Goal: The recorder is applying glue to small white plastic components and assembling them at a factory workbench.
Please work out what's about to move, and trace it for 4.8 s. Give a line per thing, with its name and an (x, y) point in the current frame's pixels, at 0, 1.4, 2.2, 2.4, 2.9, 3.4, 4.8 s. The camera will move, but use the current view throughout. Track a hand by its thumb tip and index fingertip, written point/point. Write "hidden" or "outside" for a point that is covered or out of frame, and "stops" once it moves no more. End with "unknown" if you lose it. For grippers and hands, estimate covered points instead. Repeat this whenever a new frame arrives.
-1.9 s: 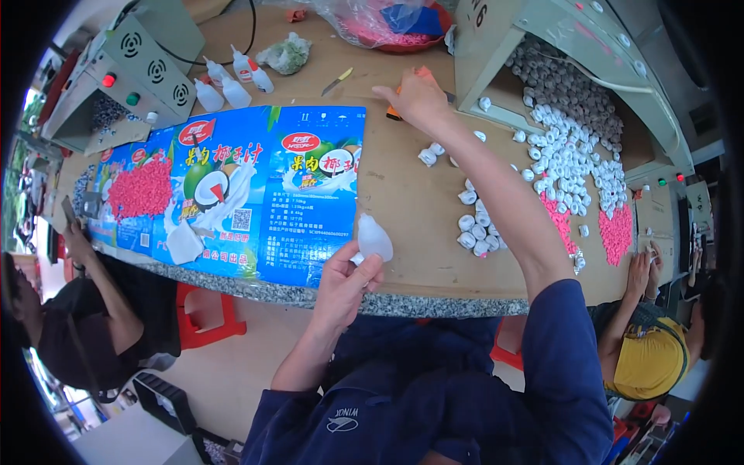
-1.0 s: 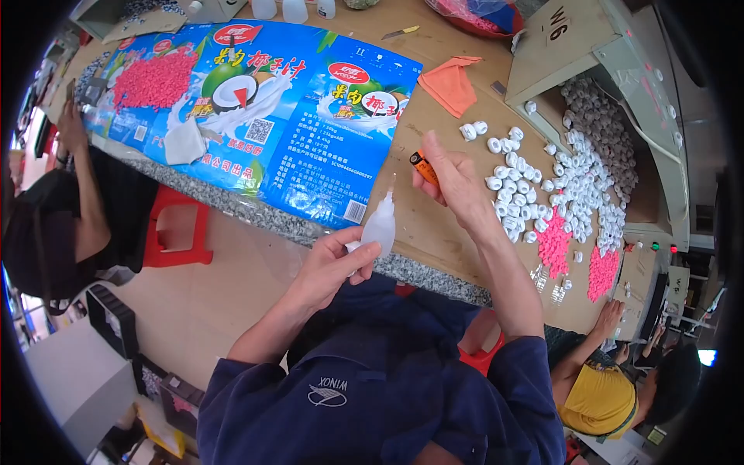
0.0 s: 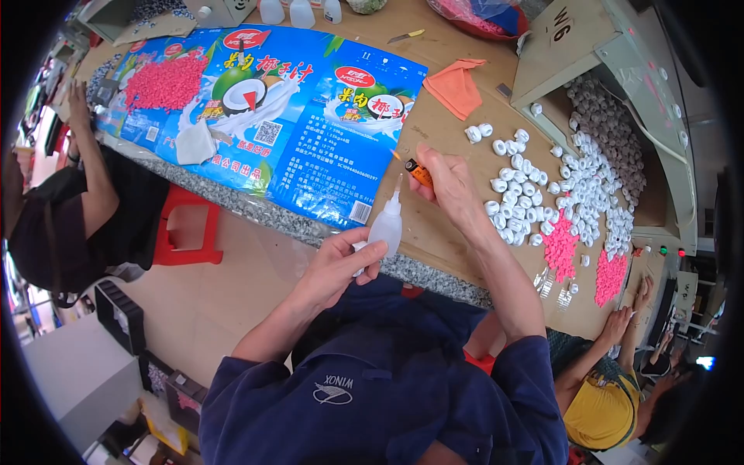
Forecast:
translucent glue bottle: (386, 228) (377, 223) (377, 213) (371, 210) (375, 206) (394, 208) (443, 233)
orange lighter: (418, 173) (463, 62) (442, 92) stops
white plastic component: (360, 246) hidden (353, 237) (346, 235) (350, 228) (370, 231) (431, 248)
left hand: (381, 244)/(390, 242) (377, 240)/(386, 236) (373, 233)/(382, 223) (369, 232)/(378, 221) (375, 225)/(380, 207) (393, 231)/(400, 219) (444, 250)/(445, 234)
right hand: (423, 144)/(417, 187) (453, 77)/(464, 70) (422, 218)/(425, 208) (462, 155)/(462, 150) (391, 238)/(390, 201) (399, 229)/(392, 201) (581, 255)/(586, 251)

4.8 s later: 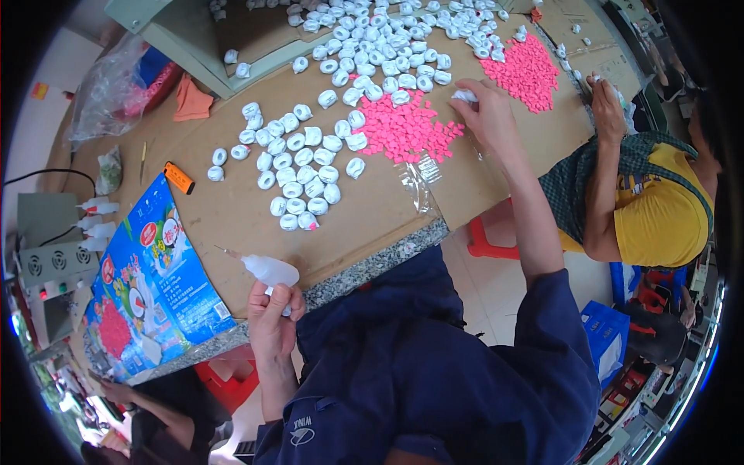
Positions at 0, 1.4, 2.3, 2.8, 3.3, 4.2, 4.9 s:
translucent glue bottle: (270, 270) (270, 273) (309, 250) (335, 235) (382, 228) (376, 248) (379, 244)
white plastic component: (271, 291) (268, 294) (299, 273) (319, 261) (304, 254) stops
white plastic component: (465, 95) (359, 117) (332, 123) (332, 123) hidden hidden hidden
right hand: (460, 95)/(463, 84) (356, 123)/(353, 107) (415, 131)/(406, 119) (386, 180)/(377, 164) (383, 235)/(376, 201) (374, 255)/(369, 233) (377, 250)/(371, 231)

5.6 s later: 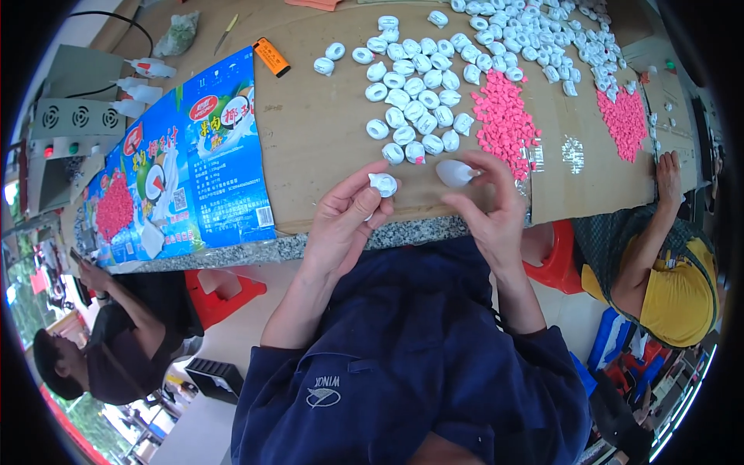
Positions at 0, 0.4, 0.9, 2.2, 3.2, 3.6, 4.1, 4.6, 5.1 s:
translucent glue bottle: (456, 173) (451, 174) (451, 174) (451, 174) (451, 174) (451, 174) (451, 174) (472, 206) (485, 233)
orange cloth: (314, 3) (314, 3) (300, 9) (578, 169) stops
white plastic component: (382, 184) (329, 180) (316, 164) (442, 231) (438, 225) (440, 230) (374, 180) (352, 169) (352, 169)
white plastic component: hidden hidden (313, 199) hidden (399, 235) (403, 235) (344, 202) (367, 201) (389, 211)
small pink plastic piece: hidden hidden hidden (490, 176) (449, 222) (449, 228) (384, 177) hidden hidden
left hand: (371, 191)/(381, 163) (320, 190)/(328, 163) (296, 171)/(318, 145) (429, 240)/(439, 213) (435, 240)/(436, 214) (442, 246)/(440, 221) (387, 198)/(374, 174) (349, 202)/(363, 178) (372, 214)/(384, 184)
right hand: (456, 192)/(470, 158) (352, 21)/(354, 10) outside (499, 181)/(498, 172) (457, 227)/(458, 213) (452, 233)/(453, 221) (458, 204)/(476, 179) (459, 221)/(471, 186) (460, 250)/(470, 211)

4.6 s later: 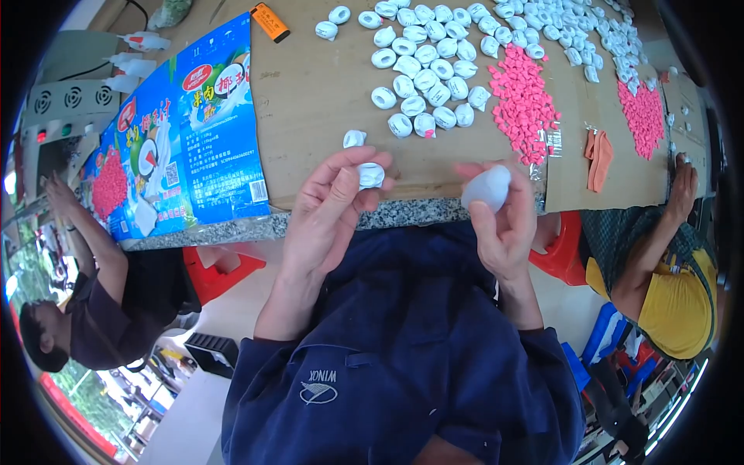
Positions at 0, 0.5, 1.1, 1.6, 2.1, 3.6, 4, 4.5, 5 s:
translucent glue bottle: (487, 188) (501, 220) (487, 221) (487, 214) (500, 203) (466, 149) (466, 149) (466, 149) (477, 154)
white plastic component: (370, 176) (394, 188) (391, 180) (389, 176) (387, 174) (444, 202) (444, 207) (421, 191) (310, 95)
small pink plastic piece: hidden hidden hidden hidden hidden (456, 209) (454, 209) (430, 192) (315, 103)
left hand: (349, 175)/(366, 149) (374, 190)/(390, 157) (387, 197)/(381, 165) (387, 194)/(379, 165) (388, 192)/(382, 158) (432, 215)/(440, 184) (432, 218)/(440, 190) (420, 207)/(426, 187) (397, 142)/(396, 114)
right hand: (471, 203)/(486, 166) (470, 236)/(484, 193) (467, 230)/(469, 198) (468, 220)/(469, 194) (476, 212)/(485, 175) (464, 208)/(469, 198) (457, 211)/(460, 203) (461, 206)/(466, 197) (463, 167)/(483, 138)

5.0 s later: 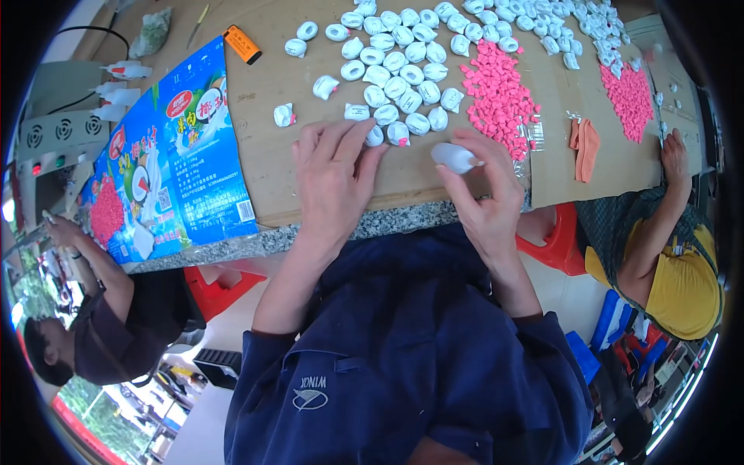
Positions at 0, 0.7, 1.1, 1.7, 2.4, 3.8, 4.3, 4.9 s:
translucent glue bottle: (455, 157) (478, 203) (474, 203) (477, 199) (450, 149) (450, 149) (451, 153) (485, 202)
white plastic component: (373, 136) (382, 163) (386, 166) (380, 165) (403, 183) (423, 203) (381, 160) (330, 112)
white plastic component: (357, 112) (357, 112) (357, 112) (357, 112) (357, 112) (357, 112) (356, 106) (378, 159)
small pink plastic piece: hidden hidden hidden hidden (505, 166) (432, 202) hidden hidden
left hand: (376, 151)/(372, 123) (368, 173)/(375, 147) (373, 175)/(378, 149) (369, 174)/(374, 145) (393, 191)/(399, 166) (420, 209)/(428, 188) (347, 122)/(351, 96) (364, 165)/(376, 138)
right hand: (444, 170)/(461, 139) (461, 212)/(462, 183) (454, 213)/(460, 184) (461, 211)/(465, 180) (508, 174)/(517, 163) (437, 206)/(440, 199) (446, 168)/(464, 138) (456, 216)/(468, 182)

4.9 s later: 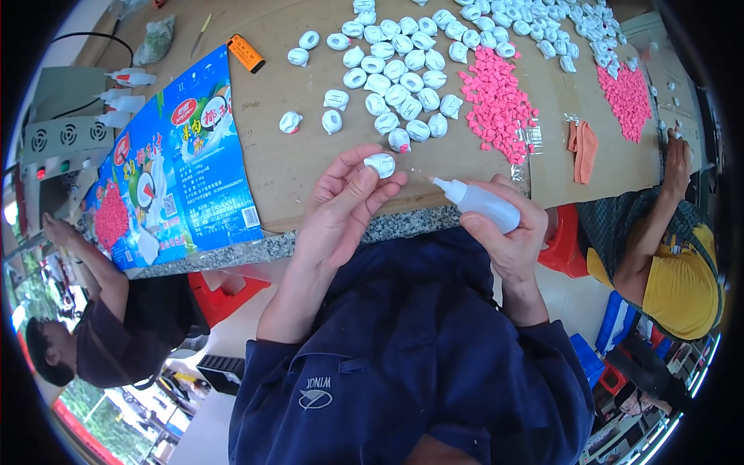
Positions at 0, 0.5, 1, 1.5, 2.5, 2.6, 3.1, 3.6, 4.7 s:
translucent glue bottle: (484, 206) (471, 206) (472, 204) (446, 159) (447, 159) (447, 159) (447, 159) (448, 160) (505, 191)
white plastic component: (379, 165) (386, 166) (382, 165) (393, 179) (434, 206) (435, 208) (431, 205) (353, 148) (333, 160)
white component with pink tip: (399, 139) (399, 139) (399, 139) (399, 139) (399, 139) (399, 139) (399, 139) (399, 139) (396, 177)
left hand: (365, 171)/(377, 145) (374, 175)/(384, 146) (371, 174)/(379, 144) (380, 190)/(387, 163) (423, 214)/(430, 190) (426, 216)/(433, 192) (426, 215)/(432, 191) (401, 159)/(391, 130) (398, 186)/(400, 163)
right hand: (456, 220)/(467, 186) (453, 218)/(456, 190) (453, 218)/(456, 190) (437, 177)/(451, 144) (448, 216)/(454, 200) (450, 214)/(456, 201) (443, 211)/(449, 199) (439, 180)/(462, 150) (490, 202)/(503, 164)

